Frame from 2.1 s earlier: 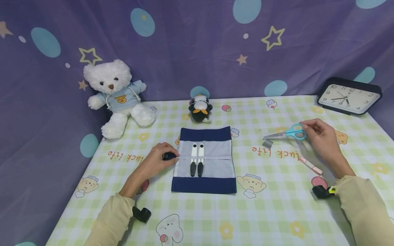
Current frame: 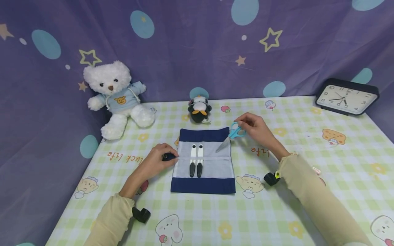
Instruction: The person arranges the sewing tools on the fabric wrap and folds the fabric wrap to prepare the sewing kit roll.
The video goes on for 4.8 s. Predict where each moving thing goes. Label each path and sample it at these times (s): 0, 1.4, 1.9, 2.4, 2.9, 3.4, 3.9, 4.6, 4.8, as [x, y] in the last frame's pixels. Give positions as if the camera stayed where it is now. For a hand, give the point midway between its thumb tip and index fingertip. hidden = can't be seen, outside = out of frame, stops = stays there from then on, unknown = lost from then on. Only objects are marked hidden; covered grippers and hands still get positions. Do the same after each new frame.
blue-handled scissors: [231, 135] [220, 141] [217, 145] [214, 149] [212, 151] [211, 154] stops
right hand: [232, 122] [217, 127] [212, 130] [208, 134] [205, 136] [202, 141] stops

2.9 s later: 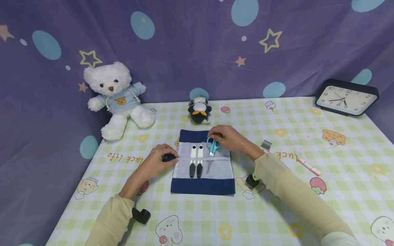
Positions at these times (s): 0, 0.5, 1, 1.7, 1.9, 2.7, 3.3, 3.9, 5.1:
left hand: [174, 160] [174, 160] [174, 160] [174, 160] [174, 160] [174, 160] [182, 155] [203, 156] [212, 161]
right hand: [205, 137] [202, 142] [201, 143] [201, 144] [201, 144] [231, 134] [263, 135] [265, 143] [264, 144]

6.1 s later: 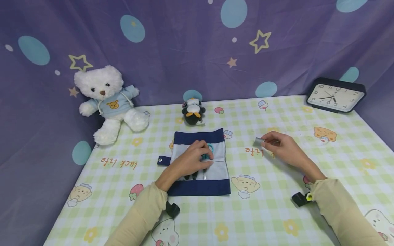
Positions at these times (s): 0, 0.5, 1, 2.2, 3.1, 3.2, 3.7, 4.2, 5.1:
gray thread spool: [259, 142] [257, 141] [248, 142] [220, 149] [218, 153] [218, 153] [218, 154] [218, 156] [218, 158]
right hand: [257, 142] [256, 140] [247, 138] [217, 145] [212, 150] [212, 150] [213, 151] stops

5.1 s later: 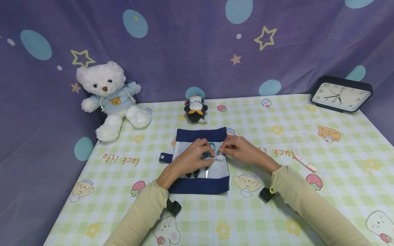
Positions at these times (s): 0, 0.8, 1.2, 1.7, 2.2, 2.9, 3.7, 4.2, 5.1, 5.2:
pink and white pen-shaped sewing tool: [305, 163] [305, 163] [305, 163] [305, 163] [305, 163] [305, 163] [305, 163] [304, 163] [301, 156] [299, 155]
left hand: [210, 159] [210, 159] [210, 159] [210, 159] [205, 158] [186, 155] [173, 155] [171, 156] [170, 160] [170, 160]
right hand: [215, 152] [215, 153] [214, 153] [215, 153] [231, 145] [281, 143] [307, 165] [307, 164] [305, 154] [304, 153]

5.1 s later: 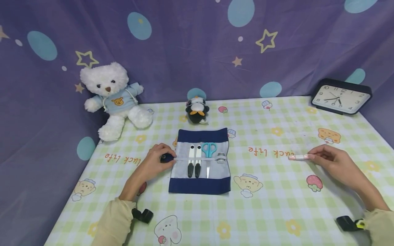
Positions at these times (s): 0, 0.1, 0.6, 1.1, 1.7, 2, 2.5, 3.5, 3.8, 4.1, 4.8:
pink and white pen-shaped sewing tool: [301, 157] [300, 156] [289, 150] [272, 142] [244, 138] [232, 136] [214, 135] [183, 145] [185, 147] stops
right hand: [305, 155] [304, 154] [291, 148] [274, 139] [245, 134] [233, 132] [215, 130] [183, 136] [182, 140] stops

